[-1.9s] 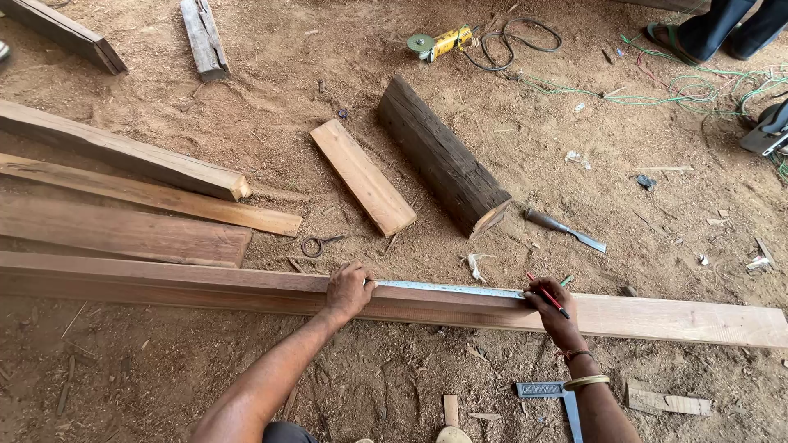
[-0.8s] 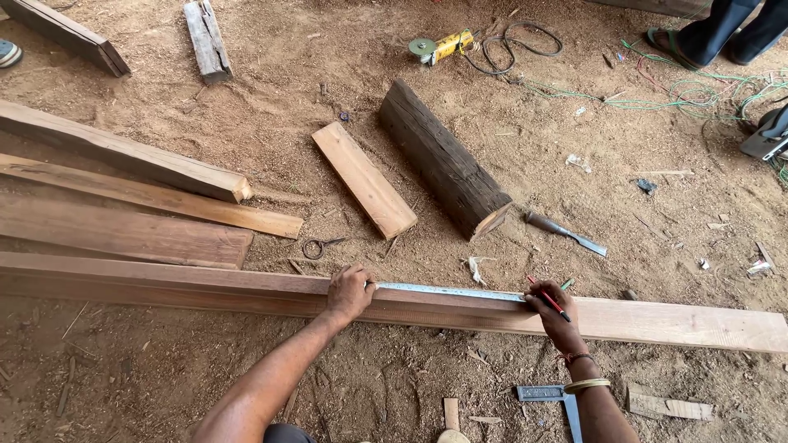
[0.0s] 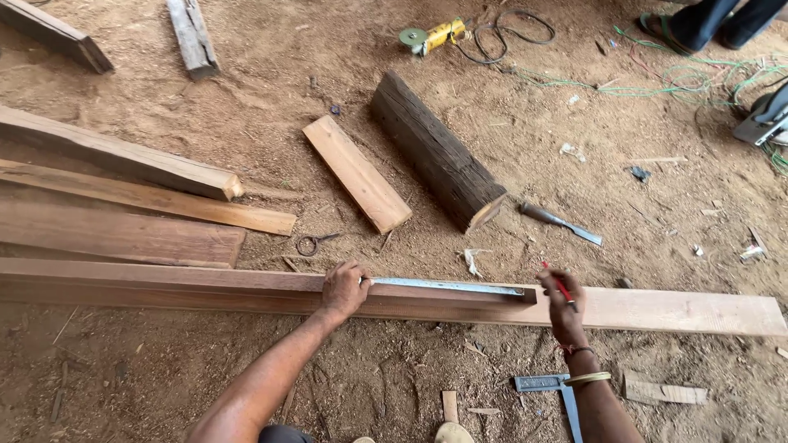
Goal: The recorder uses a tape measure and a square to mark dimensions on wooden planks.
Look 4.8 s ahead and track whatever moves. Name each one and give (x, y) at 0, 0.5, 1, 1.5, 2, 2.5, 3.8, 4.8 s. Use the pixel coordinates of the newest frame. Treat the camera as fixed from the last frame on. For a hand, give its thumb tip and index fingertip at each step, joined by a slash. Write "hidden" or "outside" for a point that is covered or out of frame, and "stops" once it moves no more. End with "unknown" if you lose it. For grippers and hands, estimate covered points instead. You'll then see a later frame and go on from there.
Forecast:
red pencil: (561, 288) (564, 288) (512, 313) (503, 313) (504, 314) (503, 313) (502, 311) (553, 319)
right hand: (545, 275)/(545, 271) (562, 272)/(548, 264) (485, 302)/(483, 299) (479, 303)/(480, 304) (478, 302)/(479, 303) (478, 302)/(479, 301) (478, 301)/(481, 300) (523, 301)/(525, 301)

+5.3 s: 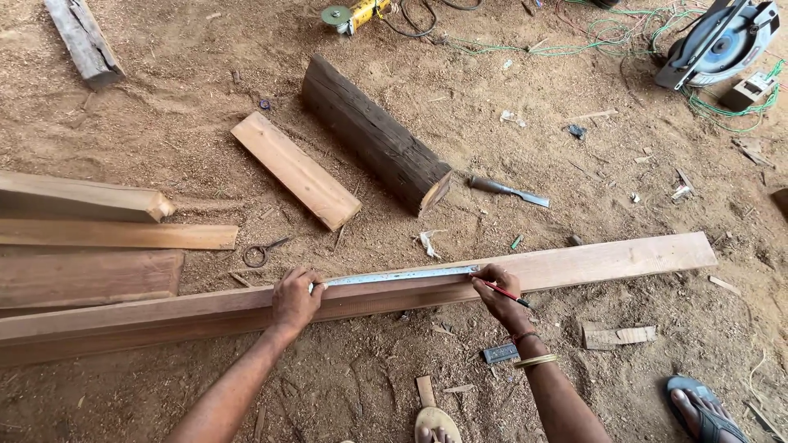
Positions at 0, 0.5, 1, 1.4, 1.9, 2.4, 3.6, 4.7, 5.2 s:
tape measure: (314, 287) (314, 286) (314, 286) (312, 287) (342, 329) (375, 374) stops
red pencil: (502, 292) (501, 290) (530, 368) (551, 424) (568, 419) (461, 370) (466, 337) (451, 295) (458, 325)
metal try square: (506, 353) (506, 353) (506, 353) (538, 362) (532, 355) (429, 315) (423, 321) stops
left hand: (322, 289)/(319, 286) (321, 287)/(318, 286) (322, 287)/(320, 286) (329, 288)/(322, 285) (396, 368)/(390, 347) (413, 274)/(410, 265) (406, 273)/(409, 263) (406, 270)/(406, 267) (404, 271)/(402, 268)
right hand: (474, 279)/(476, 277) (475, 279)/(477, 278) (506, 288)/(501, 285) (541, 408)/(557, 394) (547, 400)/(562, 389) (429, 346)/(435, 328) (465, 321)/(446, 314) (443, 288)/(438, 282) (441, 317)/(437, 316)

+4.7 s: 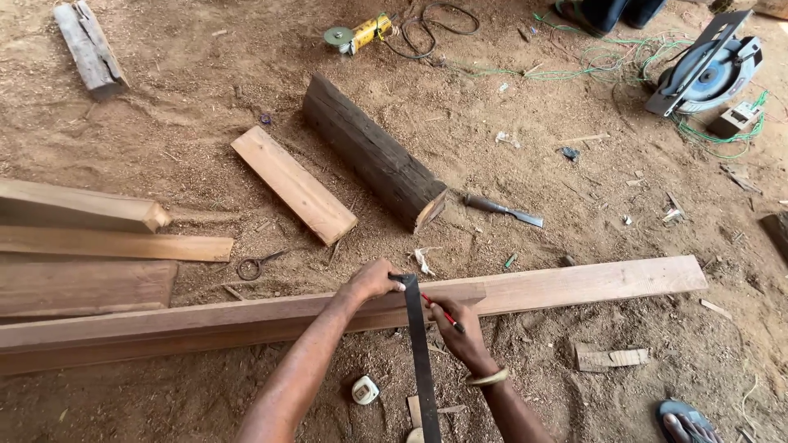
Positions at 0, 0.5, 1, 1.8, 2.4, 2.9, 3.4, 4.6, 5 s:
red pencil: (445, 314) (451, 344) (488, 375) (496, 368) (483, 322) (486, 314) (484, 307) hidden hidden
metal try square: (419, 338) (417, 340) (454, 344) (467, 343) (468, 344) (465, 345) (467, 340) (470, 390) (470, 390)
long narrow wooden beam: (244, 316) (244, 316) (244, 316) (244, 316) (244, 316) (244, 316) (244, 316) (273, 318) (291, 312)
left hand: (401, 287)/(400, 284) (399, 288)/(397, 285) (429, 286)/(431, 286) (440, 291)/(443, 284) (441, 290)/(442, 283) (440, 291)/(441, 287) (439, 289)/(440, 284) (182, 339)/(191, 310) (191, 352)/(177, 294)
right hand: (437, 307)/(433, 300) (434, 337)/(430, 335) (469, 356)/(459, 349) (484, 352)/(478, 346) (472, 314)/(474, 302) (474, 306)/(472, 295) (471, 300)/(469, 290) (380, 335)/(389, 287) (420, 311)/(414, 293)

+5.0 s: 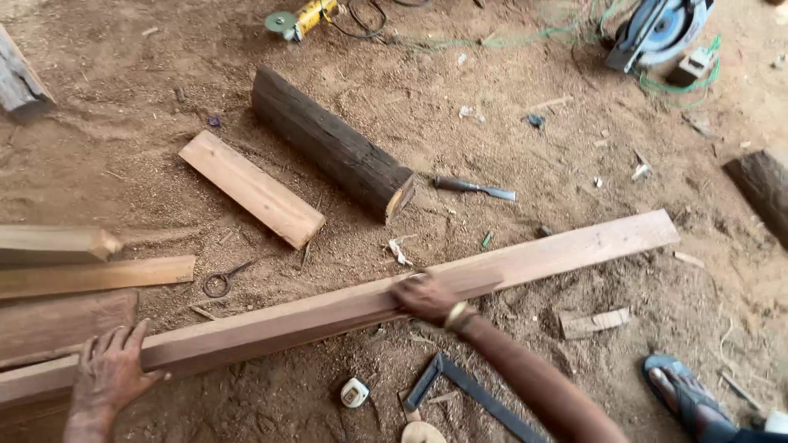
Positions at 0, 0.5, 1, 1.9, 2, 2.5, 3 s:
red pencil: hidden hidden hidden (426, 262) (426, 261) (464, 252) (503, 243)
long narrow wooden beam: (265, 327) (356, 308) (370, 302) (369, 302) (370, 302) (369, 301) (385, 298)
left hand: (169, 380)/(145, 322) (197, 374)/(163, 315) (254, 345)/(231, 328) (314, 372)/(320, 358) (280, 355)/(259, 328) (242, 354)/(222, 334) (367, 312)/(362, 294)
right hand: (401, 304)/(393, 287) (548, 244)/(560, 217) (464, 286)/(462, 276) (437, 299)/(420, 272) (434, 288)/(426, 275) (485, 271)/(475, 267) (494, 282)/(494, 257)

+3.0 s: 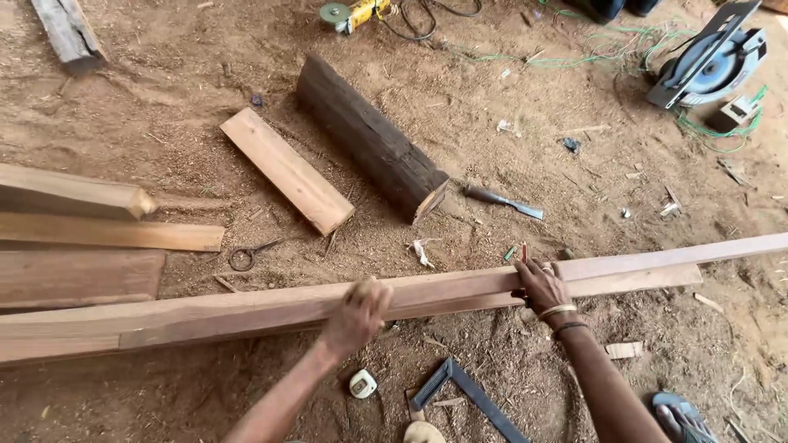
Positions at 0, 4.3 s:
red pencil: (524, 255) (652, 292)
long narrow wooden beam: (400, 294) (568, 294)
right hand: (510, 292)/(513, 268) (642, 284)/(668, 284)

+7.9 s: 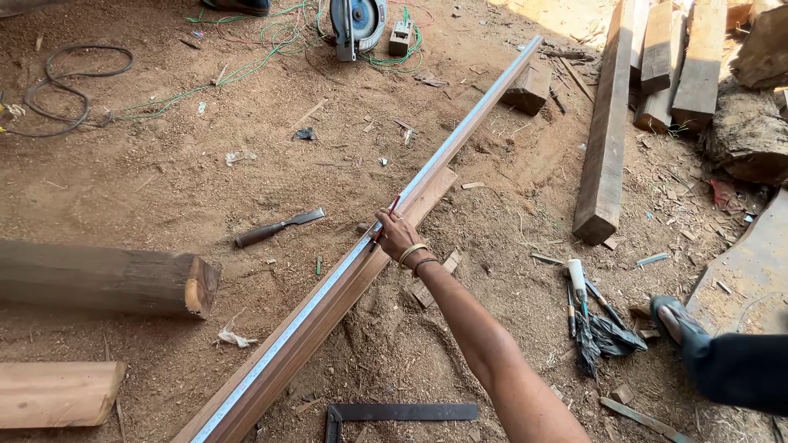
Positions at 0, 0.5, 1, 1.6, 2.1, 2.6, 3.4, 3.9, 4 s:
tape measure: (302, 317) (299, 320) outside outside stops
red pencil: (389, 214) (389, 215) (394, 293) (428, 389) (419, 413) (341, 419) (355, 386) (355, 401) (357, 403)
metal try square: (387, 412) (387, 412) (387, 412) (361, 406) (332, 391) (349, 365) outside outside outside
right hand: (367, 233)/(376, 213) (370, 233)/(377, 212) (381, 320)/(380, 307) (427, 408)/(421, 392) (403, 431)/(394, 426) outside/(304, 423) (351, 419)/(329, 394) (350, 437)/(328, 415) (353, 436)/(332, 418)

